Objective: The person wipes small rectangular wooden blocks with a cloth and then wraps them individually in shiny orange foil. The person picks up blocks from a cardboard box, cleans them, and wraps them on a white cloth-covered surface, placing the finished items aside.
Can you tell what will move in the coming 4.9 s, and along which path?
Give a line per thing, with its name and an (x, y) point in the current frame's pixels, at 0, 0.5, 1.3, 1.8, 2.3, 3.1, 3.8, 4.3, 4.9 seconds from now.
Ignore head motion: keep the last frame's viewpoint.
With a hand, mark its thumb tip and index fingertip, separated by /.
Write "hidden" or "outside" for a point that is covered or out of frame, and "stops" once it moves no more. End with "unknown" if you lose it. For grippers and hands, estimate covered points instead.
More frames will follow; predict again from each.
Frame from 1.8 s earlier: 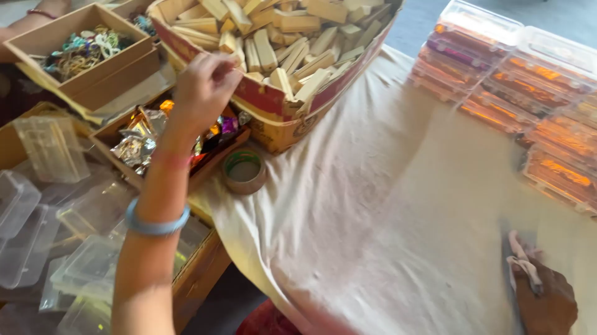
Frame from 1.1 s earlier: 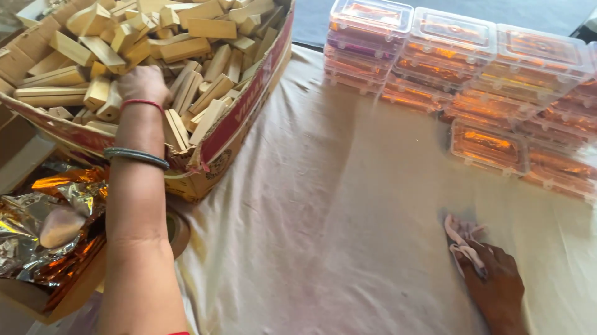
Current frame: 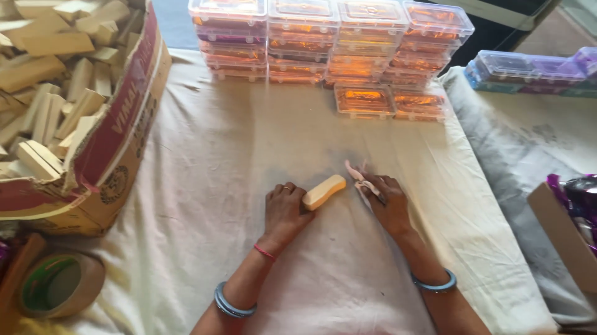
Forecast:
pink cloth: (362, 182) (314, 187) (336, 173) (319, 183) (315, 174) (314, 179) (315, 209) (296, 194) (319, 187)
small wooden block: (324, 192) (324, 191) (318, 187) (321, 189) (318, 186) (325, 181) (290, 183) (303, 216) (303, 205)
left hand: (315, 214)/(306, 195) (310, 206)/(306, 193) (318, 199)/(308, 187) (316, 203)/(306, 204) (306, 196)/(315, 185) (309, 193)/(318, 197) (267, 169)/(293, 165) (292, 180)/(320, 184) (296, 179)/(315, 188)
right hand: (363, 187)/(364, 174) (316, 200)/(311, 183) (337, 181)/(338, 169) (321, 197)/(314, 179) (323, 195)/(318, 179) (325, 194)/(321, 178) (302, 213)/(315, 192) (297, 216)/(298, 195) (311, 210)/(316, 191)

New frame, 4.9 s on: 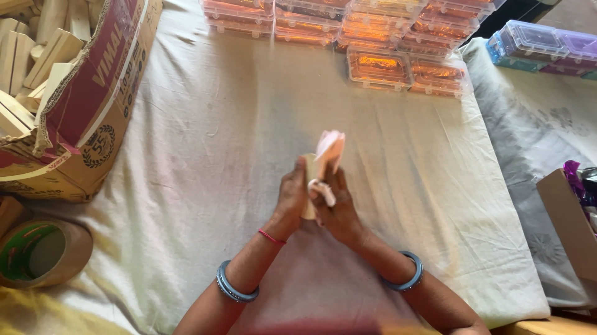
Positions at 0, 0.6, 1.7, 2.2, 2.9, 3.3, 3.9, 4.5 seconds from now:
pink cloth: (326, 166) (345, 163) (345, 172) (295, 183) (352, 171) (347, 186) (308, 149) (329, 155)
small wooden block: (309, 186) (333, 204) (329, 194) (304, 166) (299, 164) (291, 164) (299, 177) (303, 180)
left hand: (303, 157)/(322, 167) (347, 195)/(349, 188) (344, 190)/(342, 188) (301, 176)/(303, 176) (299, 163)/(304, 155) (274, 150)/(297, 152) (291, 157)/(308, 158) (306, 159)/(320, 166)
right hand: (317, 191)/(322, 170) (349, 169)/(342, 167) (348, 163)/(340, 154) (301, 208)/(298, 183) (360, 158)/(361, 135) (348, 212)/(330, 181) (295, 152)/(297, 138) (316, 156)/(319, 140)

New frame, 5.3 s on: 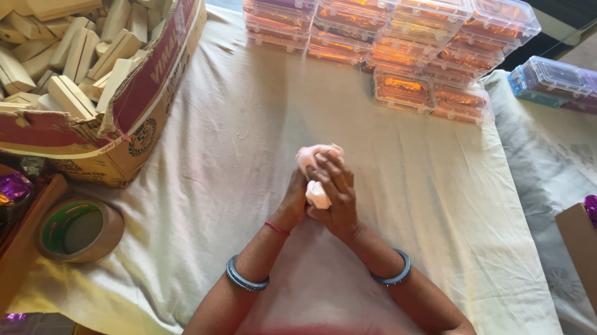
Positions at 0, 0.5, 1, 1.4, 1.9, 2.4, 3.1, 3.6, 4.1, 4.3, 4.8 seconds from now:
pink cloth: (317, 173) (350, 171) (310, 200) (313, 211) (398, 216) (398, 216) (381, 224) (385, 219) (397, 226) (395, 210) (401, 186)
small wooden block: (334, 181) (336, 178) (296, 159) (290, 168) (309, 171) (411, 169) (424, 179) stops
small grooved wooden block: (72, 98) (72, 98) (72, 98) (72, 98) (72, 98) (72, 98) (72, 98) (75, 91) outside (314, 131) (342, 175)
left hand: (307, 163)/(323, 160) (344, 178)/(342, 178) (298, 153)/(304, 145) (281, 149)/(297, 157) (294, 153)/(320, 147) (324, 161)/(318, 146) (152, 39)/(146, 26) (95, 110)/(55, 97) (76, 28)/(65, 11) (308, 149)/(309, 112) (337, 192)/(326, 155)
right hand: (305, 195)/(310, 167) (351, 164)/(347, 156) (303, 191)/(307, 192) (303, 203)/(315, 209) (333, 182)/(337, 162) (414, 182)/(425, 173) (362, 234)/(353, 192) (387, 210)/(380, 184) (400, 246)/(382, 207) (393, 219)/(390, 196) (400, 180)/(405, 178)

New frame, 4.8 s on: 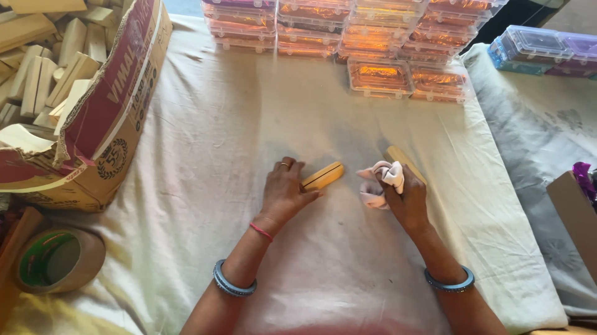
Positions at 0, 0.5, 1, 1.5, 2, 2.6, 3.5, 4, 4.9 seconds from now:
pink cloth: (382, 181) (314, 192) (315, 190) (334, 178) (318, 185) (318, 194) (329, 169) (330, 173) (316, 193)
small grooved wooden block: (323, 177) (328, 174) (324, 173) (320, 172) (322, 161) (323, 163) (314, 167) (317, 170) (318, 163)
left hand: (320, 194)/(304, 158) (314, 193)/(303, 180) (310, 193)/(303, 181) (311, 176)/(302, 179) (303, 175)/(307, 167) (308, 188)/(308, 172) (305, 168)/(313, 159) (310, 173)/(325, 173) (300, 165)/(324, 174)
right hand: (381, 176)/(386, 172) (317, 197)/(317, 176) (322, 192)/(320, 172) (339, 177)/(334, 154) (317, 194)/(313, 167) (320, 198)/(309, 179) (336, 176)/(329, 150) (332, 176)/(332, 154) (315, 191)/(313, 171)

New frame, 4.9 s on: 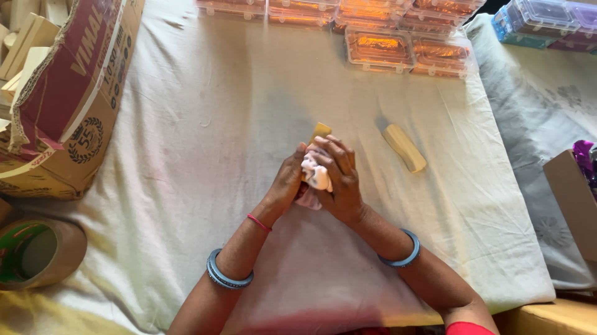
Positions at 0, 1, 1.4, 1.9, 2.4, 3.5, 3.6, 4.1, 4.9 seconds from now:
pink cloth: (314, 175) (318, 177) (338, 156) (328, 159) (293, 186) (338, 165) (332, 167) (296, 185) (306, 174)
small grooved wooden block: (316, 142) (315, 148) (317, 172) (309, 164) (290, 153) (315, 173) (311, 170) (285, 154) (295, 177)
left hand: (297, 145)/(321, 155) (300, 145)/(315, 149) (323, 160)/(330, 166) (309, 146)/(320, 156) (278, 138)/(279, 124) (326, 163)/(328, 150) (321, 155)/(327, 155) (275, 139)/(286, 135) (283, 135)/(315, 144)
right hand: (314, 173)/(312, 151) (312, 181)/(318, 158) (336, 149)/(337, 134) (325, 158)/(326, 135) (293, 200)/(289, 184) (339, 144)/(334, 141) (335, 149)/(331, 145) (294, 195)/(295, 175) (303, 176)/(305, 150)

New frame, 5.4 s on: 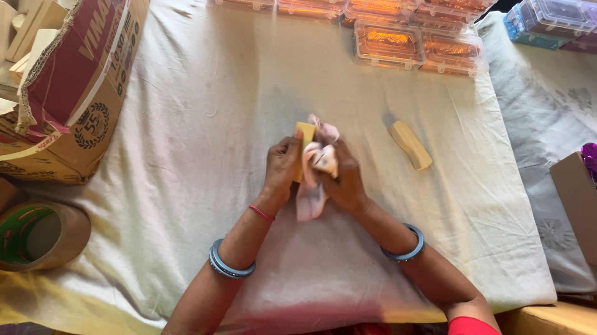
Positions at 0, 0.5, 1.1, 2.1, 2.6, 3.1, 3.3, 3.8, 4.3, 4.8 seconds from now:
pink cloth: (317, 166) (303, 173) (327, 157) (334, 157) (324, 161) (316, 167) (319, 163) (352, 139) (347, 135) (322, 147)
small grooved wooden block: (303, 149) (313, 138) (309, 152) (309, 152) (307, 157) (306, 150) (309, 151) (295, 153) (300, 154) (305, 161)
left hand: (301, 135)/(314, 143) (284, 128)/(314, 131) (306, 138)/(322, 146) (300, 137)/(313, 134) (301, 133)/(326, 150) (290, 130)/(324, 138) (296, 133)/(326, 146) (288, 131)/(308, 141) (286, 130)/(312, 136) (292, 132)/(318, 148)
right hand: (318, 163)/(326, 130) (304, 183)/(300, 157) (325, 156)/(328, 136) (332, 149)/(342, 130) (306, 170)/(327, 126) (296, 194)/(317, 129) (300, 177)/(321, 130) (360, 128)/(367, 108) (343, 145)/(340, 129) (318, 165)/(313, 148)

